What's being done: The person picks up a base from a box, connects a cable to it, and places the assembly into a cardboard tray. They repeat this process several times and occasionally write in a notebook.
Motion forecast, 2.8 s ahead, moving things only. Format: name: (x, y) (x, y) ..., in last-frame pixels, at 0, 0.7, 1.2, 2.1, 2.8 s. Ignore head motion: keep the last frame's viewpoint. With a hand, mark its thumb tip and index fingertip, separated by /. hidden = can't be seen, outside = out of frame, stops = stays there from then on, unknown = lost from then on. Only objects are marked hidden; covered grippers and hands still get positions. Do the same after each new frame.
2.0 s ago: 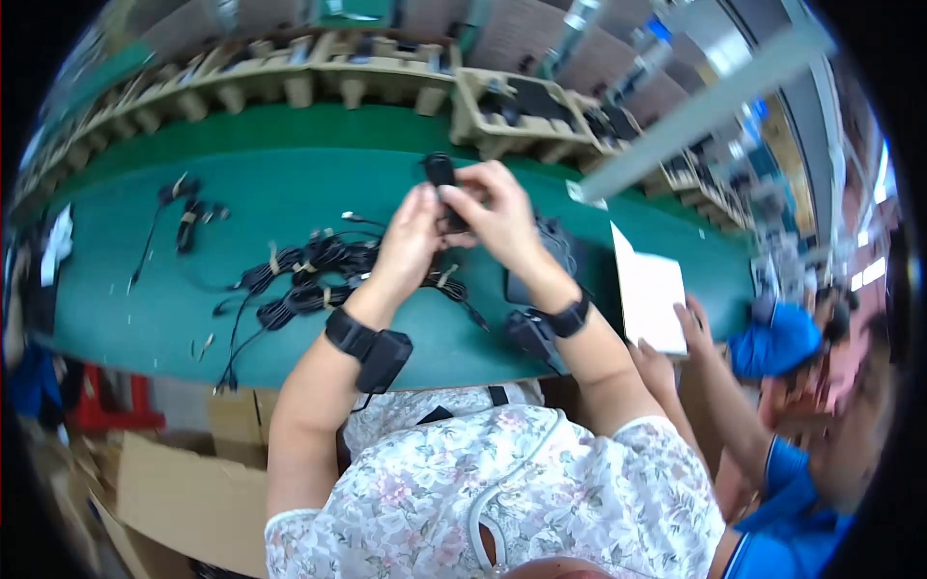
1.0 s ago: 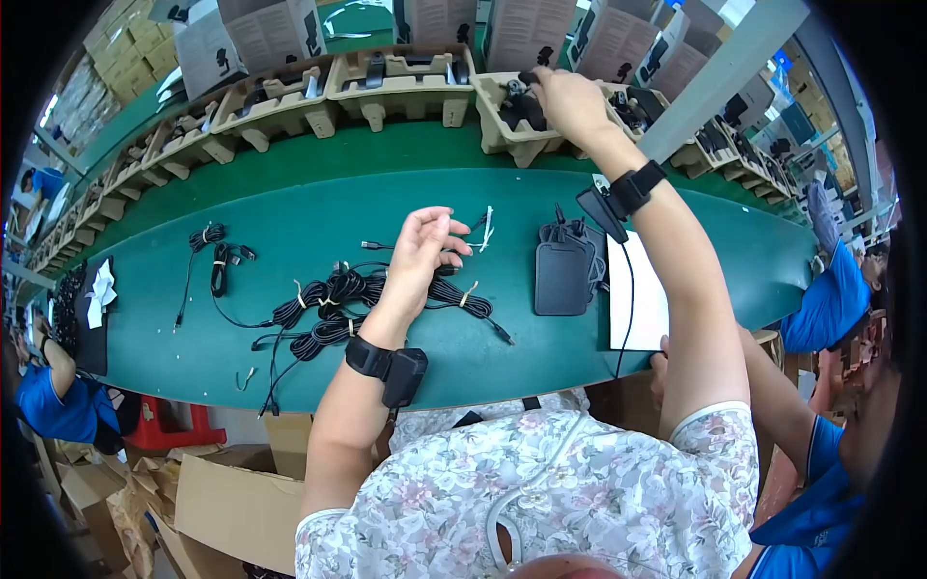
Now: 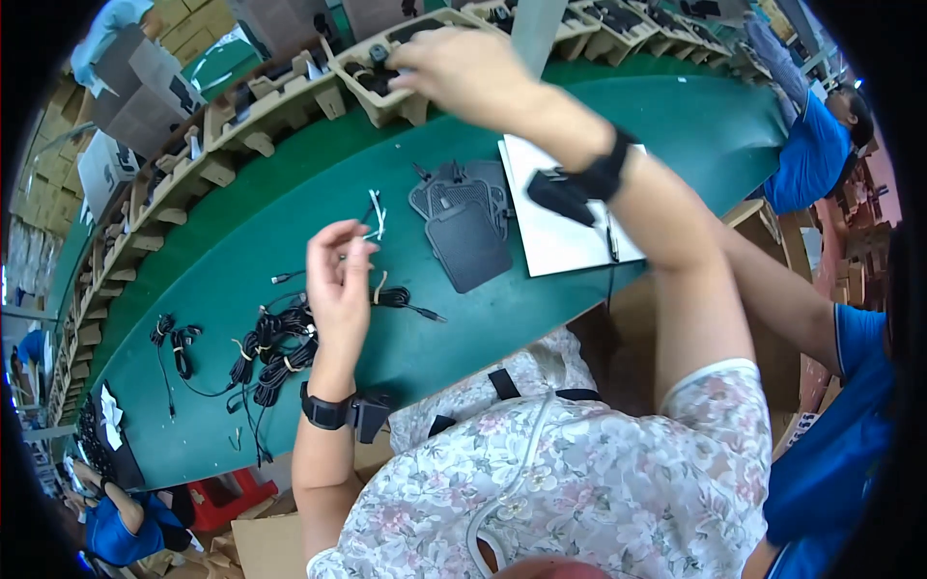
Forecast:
pen with black cap: (611, 239) (612, 204) (648, 179) (632, 197) (637, 197)
left hand: (360, 241)/(352, 224) (573, 248)/(578, 221) (577, 243)/(581, 212) stops
right hand: (406, 84)/(407, 60) (623, 193)/(616, 181) (613, 164)/(616, 165) (591, 187)/(600, 191) (596, 188)/(605, 191)

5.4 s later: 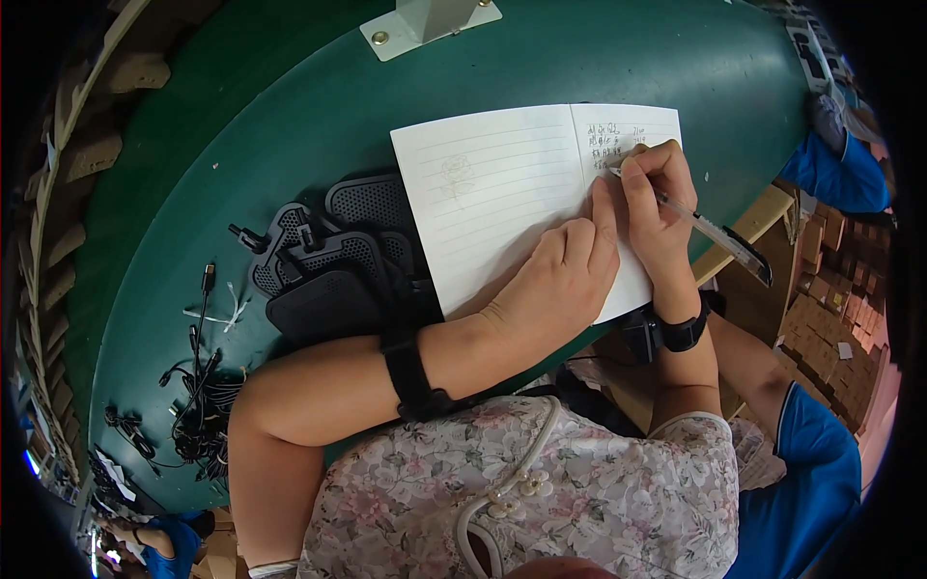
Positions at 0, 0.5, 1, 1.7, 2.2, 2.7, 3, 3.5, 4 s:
pen with black cap: (692, 220) (694, 221) (692, 220) (697, 220) (722, 218) (653, 169) (652, 165) (652, 165) hidden
black rectangular base: (324, 308) (324, 308) (324, 308) (324, 308) (324, 308) (324, 308) (324, 308) (324, 308) (349, 300)
left hand: (574, 266)/(579, 229) (578, 266)/(584, 220) (579, 267)/(586, 223) (579, 266)/(581, 230) (578, 266)/(585, 222) (572, 248)/(588, 205) (548, 370)/(600, 342) (438, 366)/(444, 357) (399, 331)/(335, 295)
right hand: (626, 161)/(635, 174) (626, 160)/(636, 173) (631, 159)/(639, 172) (634, 162)/(642, 175) (665, 155)/(668, 166) (689, 137)/(682, 99) (787, 232)/(809, 203) (486, 390)/(467, 390) (434, 228)/(424, 183)

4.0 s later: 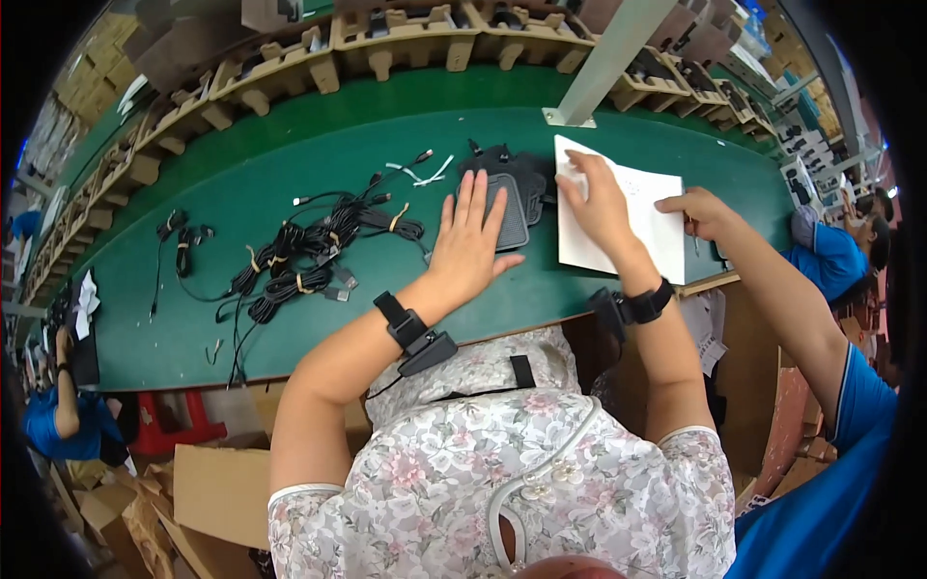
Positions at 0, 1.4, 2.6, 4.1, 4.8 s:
coiled black cable: (394, 224) (394, 224) (394, 224) (464, 101) (649, 51)
black rectangular base: (500, 211) (692, 134) hidden hidden hidden
black rectangular base: hidden (554, 202) (557, 203) (486, 240) (486, 240)
left hand: (510, 255)/(504, 194) (554, 213)/(537, 213) (559, 213)/(536, 210) (472, 128)/(499, 141) (497, 154)/(491, 156)
right hand: (562, 180)/(564, 160) (699, 128)/(705, 129) (662, 42)/(653, 40) (482, 99)/(473, 59) (654, 58)/(651, 53)

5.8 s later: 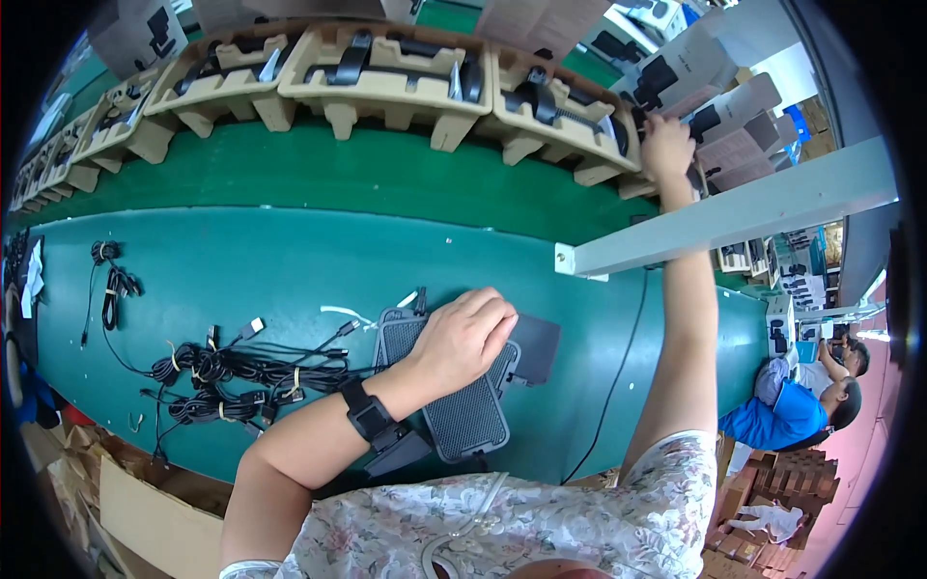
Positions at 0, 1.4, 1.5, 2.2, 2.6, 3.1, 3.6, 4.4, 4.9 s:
coiled black cable: (300, 378) (300, 378) (300, 378) (300, 378) (300, 378) (300, 378) (300, 378) (415, 333) (600, 257)
black rectangular base: (465, 417) (509, 368) (505, 372) (730, 277) (648, 119) (631, 126) hidden hidden hidden
left hand: (511, 319)/(505, 319) (481, 390)/(470, 352) (484, 397)/(475, 357) (480, 358)/(482, 318) (478, 359)/(485, 319) (481, 354)/(488, 316) (488, 383)/(517, 374) (417, 324)/(446, 293) (418, 315)/(422, 300)
right hand: (644, 118)/(649, 118) (481, 398)/(527, 351) (478, 402)/(526, 358) (730, 278)/(721, 297) (659, 120)/(665, 120) (661, 129)/(669, 116) (444, 325)/(437, 314) (454, 315)/(436, 301) (619, 262)/(630, 254)

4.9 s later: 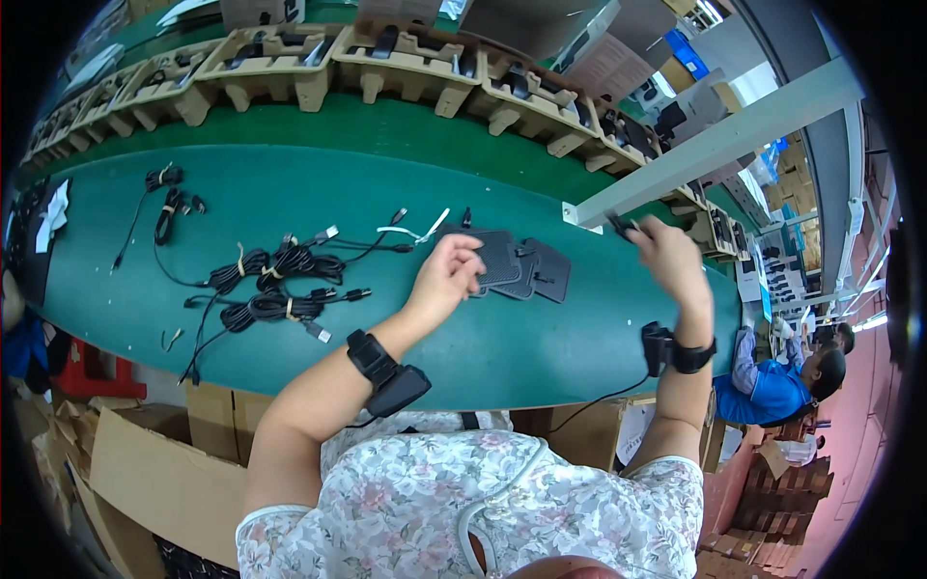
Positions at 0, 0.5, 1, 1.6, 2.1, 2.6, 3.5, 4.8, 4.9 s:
coiled black cable: (623, 227) (638, 133) (614, 107) (618, 112) hidden hidden hidden hidden hidden
black rectangular base: (490, 258) (490, 258) (490, 258) (490, 258) (488, 209) (479, 206) (603, 108) (608, 118) (594, 114)
black rectangular base: (452, 240) (452, 240) (452, 240) (452, 240) (450, 199) stops
left hand: (476, 262)/(480, 251) (474, 256)/(478, 248) (472, 259)/(477, 251) (475, 259)/(479, 252) (485, 280)/(484, 229) (486, 283)/(476, 209) (489, 291)/(485, 236) unknown
right hand: (635, 236)/(642, 233) (644, 122)/(640, 130) (609, 104)/(614, 111) (616, 122)/(617, 117) (632, 218)/(633, 216) (492, 226)/(496, 197) (612, 104)/(625, 111) (622, 115)/(628, 119) (612, 110)/(619, 112)

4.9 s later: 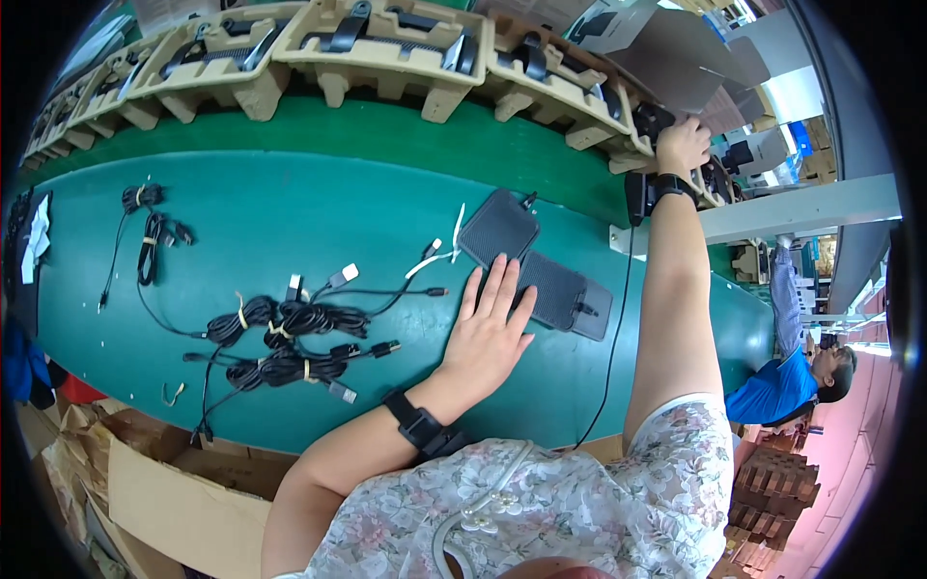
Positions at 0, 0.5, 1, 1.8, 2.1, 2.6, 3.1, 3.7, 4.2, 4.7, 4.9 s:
coiled black cable: (327, 320) (327, 320) (300, 326) (521, 293) (686, 147) (687, 116) (662, 119) hidden hidden hidden hidden
black rectangular base: (498, 230) (498, 230) (498, 230) (498, 230) (498, 230) (498, 230) (498, 230) (498, 230) (508, 246) (599, 160) (690, 100)
left hand: (531, 337)/(534, 292) (536, 330)/(539, 287) (547, 316)/(551, 279) (538, 305)/(543, 287) (515, 297)/(518, 265) (502, 302)/(511, 267) (495, 305)/(511, 278) (499, 300)/(517, 282) (474, 270)/(482, 269) (477, 260)/(472, 221) (476, 266)/(476, 225)
right hand: (684, 127)/(690, 129) (623, 136)/(625, 128) (319, 319)/(314, 302) (528, 305)/(527, 274) (682, 154)/(683, 149) (692, 113)/(696, 125) (661, 111)/(665, 116) (657, 108)/(657, 101) (512, 295)/(485, 223) (640, 159)/(620, 131) (717, 96)/(711, 76)

